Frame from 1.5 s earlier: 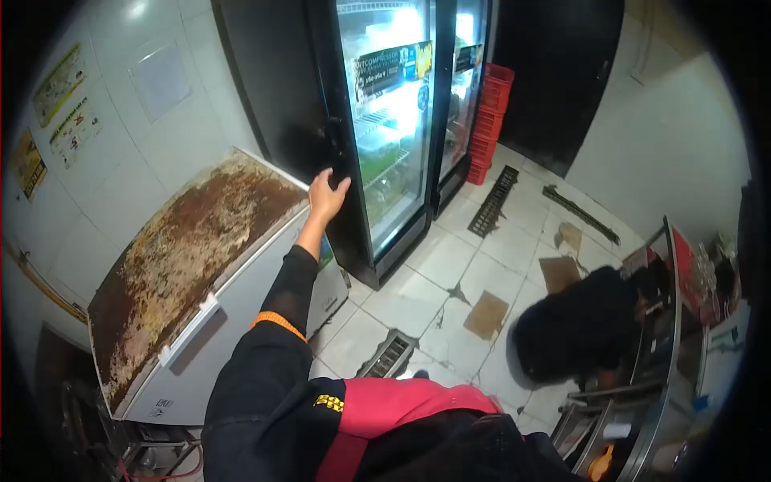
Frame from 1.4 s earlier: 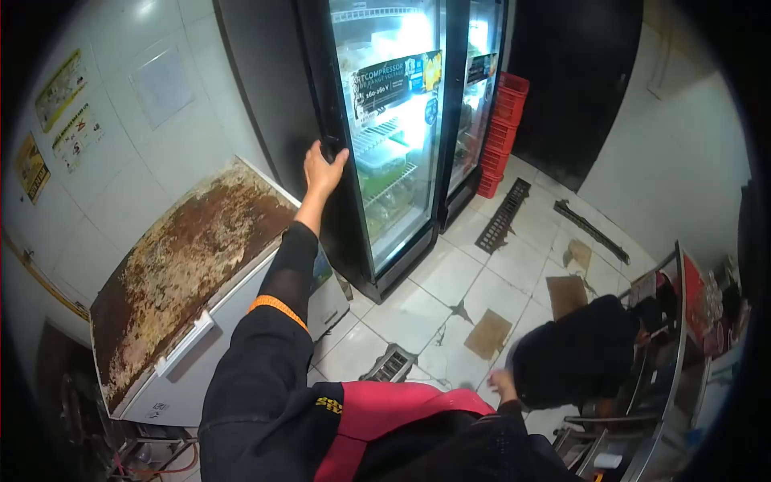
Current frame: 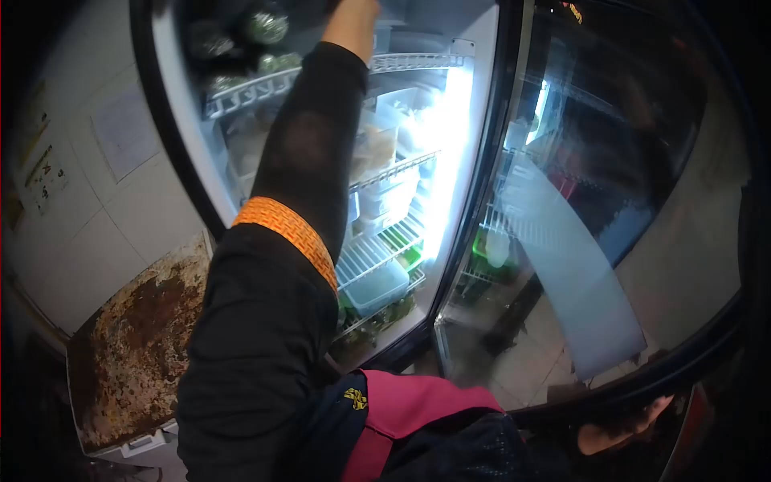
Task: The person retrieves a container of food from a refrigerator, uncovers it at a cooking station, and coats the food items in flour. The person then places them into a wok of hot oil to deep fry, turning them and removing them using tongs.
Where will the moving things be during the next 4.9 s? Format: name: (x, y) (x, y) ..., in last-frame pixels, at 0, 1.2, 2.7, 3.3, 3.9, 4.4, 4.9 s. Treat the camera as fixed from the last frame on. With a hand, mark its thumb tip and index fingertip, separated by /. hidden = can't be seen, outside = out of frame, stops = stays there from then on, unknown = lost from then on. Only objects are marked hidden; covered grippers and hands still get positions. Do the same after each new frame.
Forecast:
glass refrigerator door: (590, 217) (594, 190) (601, 201) (593, 228) (533, 299) (285, 229) (274, 448)
clear plastic food container: hidden hidden hidden (400, 22) (340, 124) (225, 430) outside
translucent plastic lid: hidden hidden hidden hidden (373, 40) (216, 421) (152, 478)
left hand: outside outside outside (348, 7)/(375, 16) (196, 70)/(249, 65) (182, 462)/(186, 408) outside
right hand: (660, 379)/(678, 346) (651, 291)/(660, 273) (649, 308)/(662, 286) (633, 378)/(660, 339) (526, 442)/(608, 402) (397, 398)/(453, 373) (249, 277)/(263, 244)

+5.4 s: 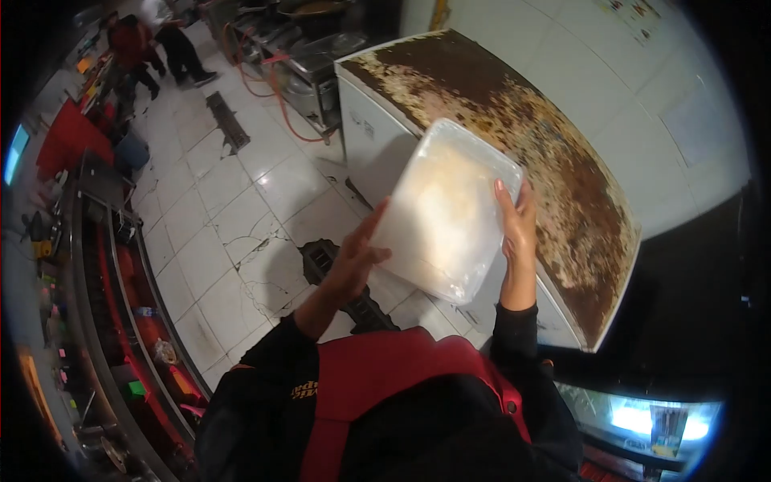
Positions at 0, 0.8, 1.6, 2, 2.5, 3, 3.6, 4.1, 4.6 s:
clear plastic food container: (448, 217) (401, 79) (398, 61) (410, 57) (398, 63) stops
translucent plastic lid: (451, 207) (404, 82) (401, 57) (405, 45) (473, 21) (464, 88) (449, 87) stops
left hand: (387, 254)/(388, 202) (366, 85)/(361, 71) (345, 37)/(360, 38) (358, 40)/(371, 38) (366, 40)/(376, 37) (351, 43)/(360, 45) (246, 71)/(251, 73) (234, 90)/(236, 92) (270, 50)/(269, 61)
right hand: (499, 182)/(518, 173) (433, 43)/(436, 40) (421, 27)/(424, 26) (425, 12)/(430, 12) (489, 10)/(495, 10) (479, 92)/(476, 81) (279, 52)/(278, 61) (285, 39)/(277, 45) (281, 51)/(277, 59)

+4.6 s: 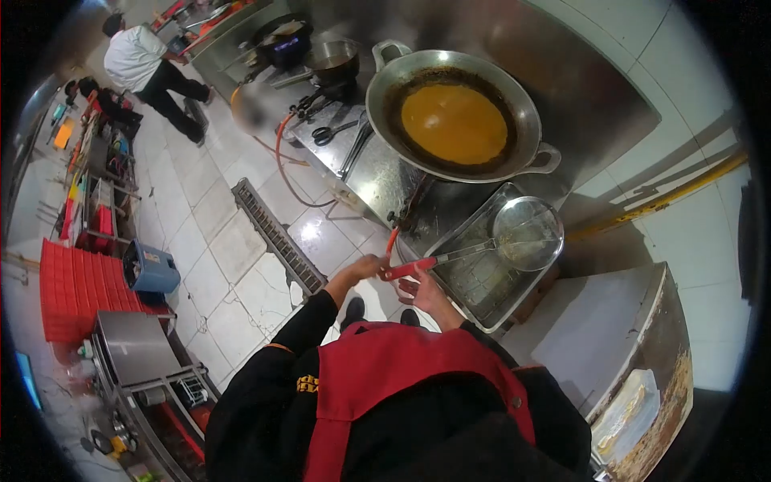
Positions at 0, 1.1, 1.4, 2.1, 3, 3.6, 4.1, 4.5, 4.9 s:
red-handled mesh strainer: (511, 239) (554, 114) (524, 112) (426, 112) (528, 128) (428, 124) (435, 114) (542, 126) (460, 133)
left hand: (391, 258)/(388, 271) (319, 242)/(320, 241) (280, 252)/(280, 260) (292, 245)/(294, 255) (298, 256)/(298, 263) (298, 262)/(297, 264) (302, 265)/(304, 261) (297, 258)/(298, 269) (310, 248)/(313, 258)
right hand: (417, 264)/(408, 272) (499, 203)/(511, 205) (495, 196)/(507, 193) (419, 197)/(424, 197) (492, 218)/(500, 219) (421, 208)/(430, 211) (431, 211)/(435, 213) (514, 217)/(521, 217) (457, 220)/(461, 223)

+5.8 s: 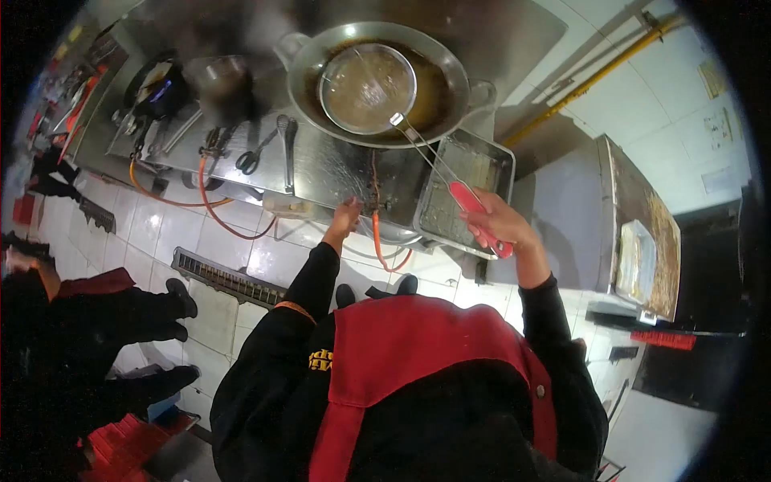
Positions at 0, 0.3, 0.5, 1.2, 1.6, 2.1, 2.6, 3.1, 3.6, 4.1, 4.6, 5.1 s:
red-handled mesh strainer: (377, 99) (378, 101) (399, 94) (446, 66) (445, 62) (452, 35) (442, 41) (430, 61) (433, 63) (433, 57) (441, 54) (446, 58)
right hand: (463, 216)/(461, 207) (468, 223)/(462, 207) (489, 213)/(481, 201) (523, 192)/(518, 183) (519, 192)/(516, 182) (520, 187)/(518, 178) (509, 179)/(509, 174) (490, 192)/(495, 186) (485, 193)/(489, 188) (486, 196)/(489, 189) (484, 191)/(489, 188) (494, 192)/(495, 188)

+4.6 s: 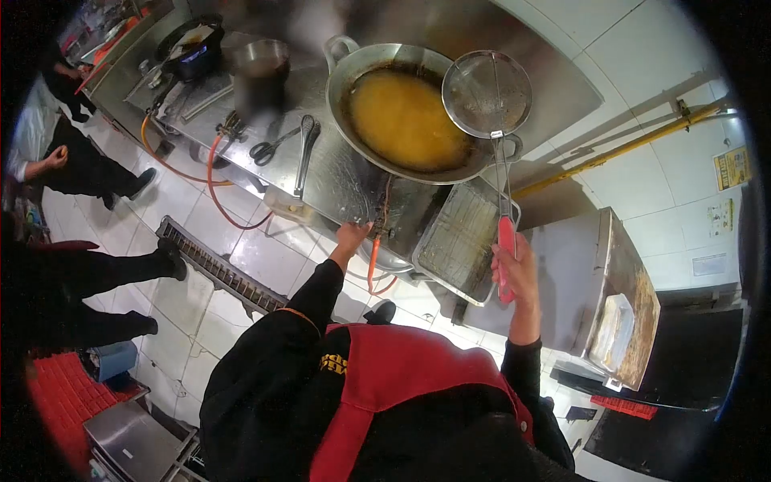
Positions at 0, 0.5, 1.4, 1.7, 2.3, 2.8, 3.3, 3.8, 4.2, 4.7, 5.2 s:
clear plastic food container: (610, 333) (610, 333) (610, 333) (610, 333) (610, 333) (601, 328) (583, 306) (504, 321) (448, 295) (422, 293) (434, 290)
red-handled mesh strainer: (489, 105) (492, 109) (543, 211) (504, 224) (513, 225) stops
left hand: (371, 223)/(361, 229) (364, 216)/(360, 224) (290, 276)/(288, 278) (293, 265)/(292, 266) (331, 295)/(325, 293) (477, 301)/(464, 305) (577, 291)/(570, 279) (550, 324)/(541, 300) (465, 304)/(453, 289) (413, 323)/(402, 296) (425, 321)/(411, 293)
right hand: (496, 246)/(500, 243) (506, 249)/(506, 245) (506, 308)/(507, 312) (474, 311)/(475, 311) (517, 312)/(521, 310) (613, 358)/(610, 362) (615, 341)/(613, 342) (570, 289)/(568, 282) (523, 281)/(524, 274) (443, 317)/(446, 305) (429, 314)/(438, 299)

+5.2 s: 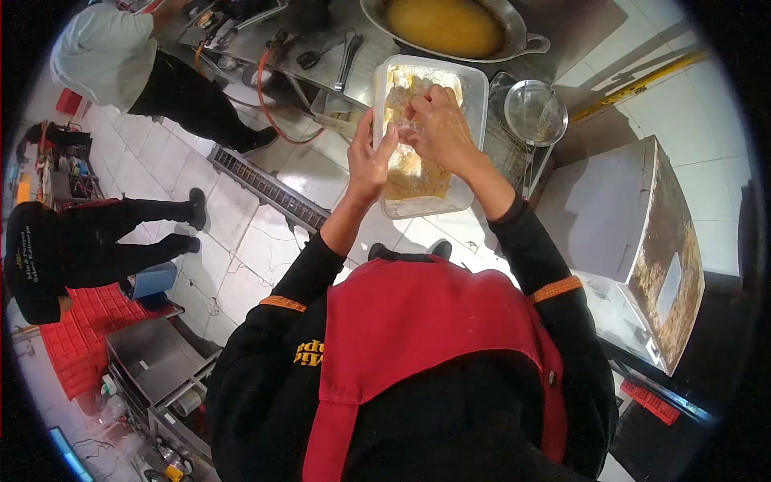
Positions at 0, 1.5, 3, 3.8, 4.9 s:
clear plastic food container: (429, 136) (400, 126) (362, 91) (355, 64) (350, 60)
flour-coated food piece: (416, 102) (389, 109) (388, 12) outside outside
flour-coated food piece: hidden hidden hidden (348, 46) (322, 27)
left hand: (393, 128)/(386, 110) (352, 116)/(365, 115) (315, 84)/(324, 85) (302, 50)/(310, 53) (292, 48)/(308, 52)
right hand: (405, 132)/(411, 112) (417, 108)/(410, 102) (386, 19)/(388, 19) (356, 60)/(358, 29) (330, 21)/(331, 13)

